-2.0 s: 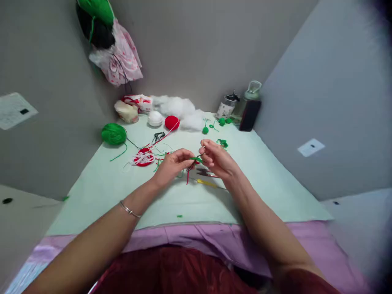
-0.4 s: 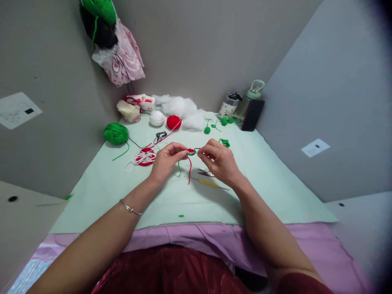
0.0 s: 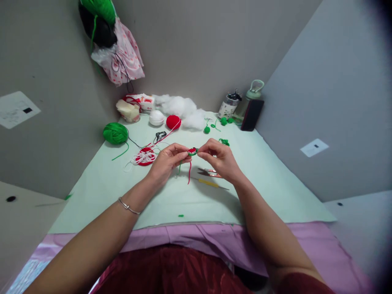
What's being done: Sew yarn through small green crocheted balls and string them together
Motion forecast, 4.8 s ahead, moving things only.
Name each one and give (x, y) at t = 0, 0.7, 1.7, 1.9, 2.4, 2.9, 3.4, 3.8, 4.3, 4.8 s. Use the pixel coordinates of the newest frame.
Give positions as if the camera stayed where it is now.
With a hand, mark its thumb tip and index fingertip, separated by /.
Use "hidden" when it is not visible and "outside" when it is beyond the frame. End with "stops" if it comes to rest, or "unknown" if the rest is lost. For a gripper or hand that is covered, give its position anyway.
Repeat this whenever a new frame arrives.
crocheted watermelon slice: (192, 152) (193, 154) (190, 158) (188, 158) (193, 157) (192, 158) (194, 172) (196, 170) (188, 155) (185, 153)
needle threaded with black yarn: (197, 150) (198, 151) (190, 156) (191, 155) (194, 152) (194, 153) (197, 145) (225, 132) (197, 146) (193, 152)
left hand: (191, 153)/(188, 152) (192, 155)/(190, 153) (192, 158)/(187, 157) (190, 161)/(186, 159) (192, 159)/(190, 156) (196, 159)/(191, 157) (200, 167)/(194, 167) (202, 172)/(199, 170) (193, 157)/(187, 154) (189, 156)/(185, 155)
right hand: (198, 152)/(199, 156) (198, 153)/(200, 156) (192, 157)/(190, 160) (191, 156)/(188, 159) (194, 149)/(193, 152) (194, 148)/(195, 151) (197, 144)/(199, 147) (221, 131)/(224, 136) (198, 150)/(198, 153) (195, 154)/(195, 158)

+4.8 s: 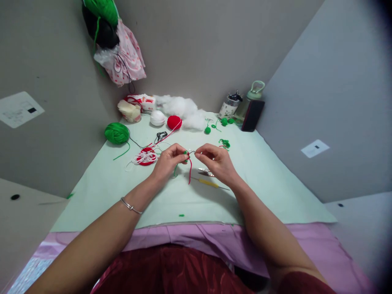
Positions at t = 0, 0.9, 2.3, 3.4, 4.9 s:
right hand: (196, 154)/(196, 158) (197, 160)/(197, 164) (195, 150)/(191, 155) (191, 157)/(185, 159) (200, 151)/(197, 156)

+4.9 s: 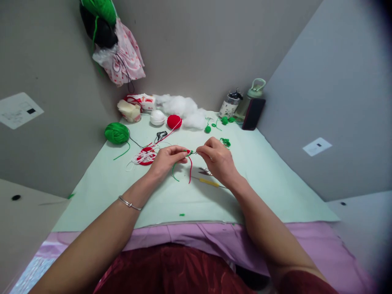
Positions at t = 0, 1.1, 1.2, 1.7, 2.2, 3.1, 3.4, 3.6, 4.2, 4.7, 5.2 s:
crocheted watermelon slice: (189, 153) (193, 157) (193, 156) (190, 160) (185, 159) (193, 168) (196, 169) (194, 166) (189, 157) stops
needle threaded with black yarn: (195, 152) (196, 154) (196, 154) (189, 156) (196, 151) (210, 140) (210, 142) (207, 148) (198, 153) stops
red-handled thread snips: (208, 172) (208, 172) (208, 172) (208, 172) (208, 172) (208, 172) (208, 172) (208, 172) (214, 172) (200, 153) (201, 159)
left hand: (190, 152)/(189, 151) (191, 157)/(192, 154) (192, 157)/(191, 153) (193, 159)/(188, 156) (191, 161)/(186, 159) (196, 171)/(196, 168) (199, 171)/(197, 169) (198, 167)/(195, 161) (190, 157)/(190, 153) stops
right hand: (200, 150)/(197, 155) (196, 155)/(197, 156) (196, 154)/(198, 154) (192, 158)/(189, 161) (189, 159)/(187, 165) (209, 134)/(211, 140) (210, 138)/(212, 139) (207, 141)/(208, 140) (212, 173)/(211, 172) (203, 153)/(198, 159) (197, 162)/(196, 162)

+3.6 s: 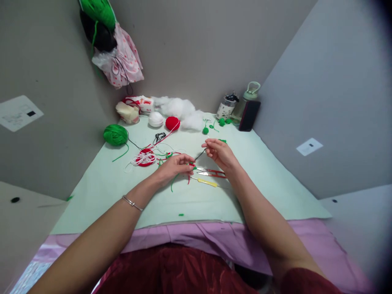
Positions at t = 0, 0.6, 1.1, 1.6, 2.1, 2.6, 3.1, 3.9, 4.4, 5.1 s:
crocheted watermelon slice: (192, 167) (187, 158) (187, 158) (186, 159) (186, 160) (187, 161) stops
needle threaded with black yarn: (205, 149) (196, 154) (193, 154) (193, 154) (194, 155) (194, 155) (194, 154) (190, 155) stops
red-handled thread snips: (212, 172) (212, 172) (199, 153) (199, 159) (200, 160) (199, 160) (203, 151) (201, 160) stops
left hand: (196, 168)/(194, 162) (188, 157)/(188, 154) (188, 157)/(189, 152) (186, 156)/(188, 153) (187, 157)/(190, 154) (188, 158)/(190, 155) (188, 157)/(190, 154) (188, 157)/(192, 152) stops
right hand: (205, 142)/(206, 141) (210, 173)/(209, 172) (201, 154)/(196, 160) (195, 162)/(195, 163) (195, 163)/(196, 164) (196, 162)/(197, 164) (201, 155)/(201, 156) (197, 160)/(201, 168) (196, 162)/(202, 168) (197, 163)/(203, 169)

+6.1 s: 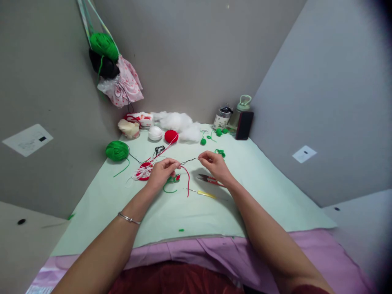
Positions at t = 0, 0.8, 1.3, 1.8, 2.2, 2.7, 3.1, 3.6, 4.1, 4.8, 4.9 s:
needle threaded with black yarn: (196, 158) (208, 150) (205, 155) (204, 156) (204, 156) (209, 152) (209, 152) (205, 154) stops
pale cream fruit slice: hidden hidden hidden (129, 123) (128, 123) (134, 150) (142, 180) (156, 239) (145, 187) (135, 139) (134, 125)
left hand: (182, 162)/(180, 167) (168, 153)/(175, 144) (131, 128)/(134, 124) (124, 123)/(128, 120) (128, 127)/(125, 123) unknown
right hand: (200, 160)/(199, 161) (208, 147)/(208, 154) (205, 150)/(205, 157) (203, 150)/(204, 157) (203, 150)/(204, 157) (210, 147)/(211, 152) (210, 148)/(211, 152) (207, 150)/(206, 154) (205, 152)/(206, 155) stops

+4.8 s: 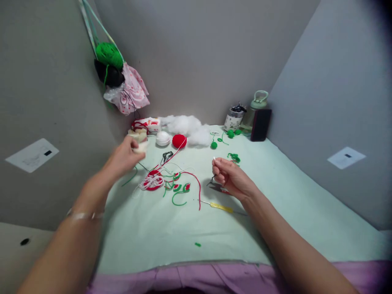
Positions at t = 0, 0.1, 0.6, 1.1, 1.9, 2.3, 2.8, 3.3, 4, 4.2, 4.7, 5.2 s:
crocheted watermelon slice: (176, 176) (176, 176) (176, 176) (176, 176) (176, 176) (176, 176) (176, 176) (173, 175) (196, 178) (198, 176) (170, 184) (196, 178)
needle threaded with black yarn: (214, 161) (215, 160) (221, 161) (218, 165) (223, 161) (224, 162) (223, 159) (219, 162) (207, 187) (207, 188) (213, 170) (207, 189)
pale cream fruit slice: (140, 148) (140, 132) stops
left hand: (145, 154)/(138, 151) (143, 135)/(134, 132) (196, 159)/(188, 162) (214, 181)/(213, 179) (211, 187)/(207, 188) (214, 192)/(209, 191) (169, 159)/(169, 165) (176, 177)/(177, 176) (198, 173)/(195, 176) (199, 176)/(197, 172) (180, 165)/(179, 169) (195, 174)/(193, 177)
right hand: (214, 160)/(216, 167) (214, 160)/(216, 166) (223, 157)/(223, 161) (220, 158)/(219, 163) (228, 153)/(226, 157) (228, 154)/(227, 156) (225, 155)/(223, 157) (219, 158)/(217, 160) (198, 177)/(200, 175) (198, 175)/(201, 176) (211, 164)/(213, 167) (201, 174)/(195, 176)

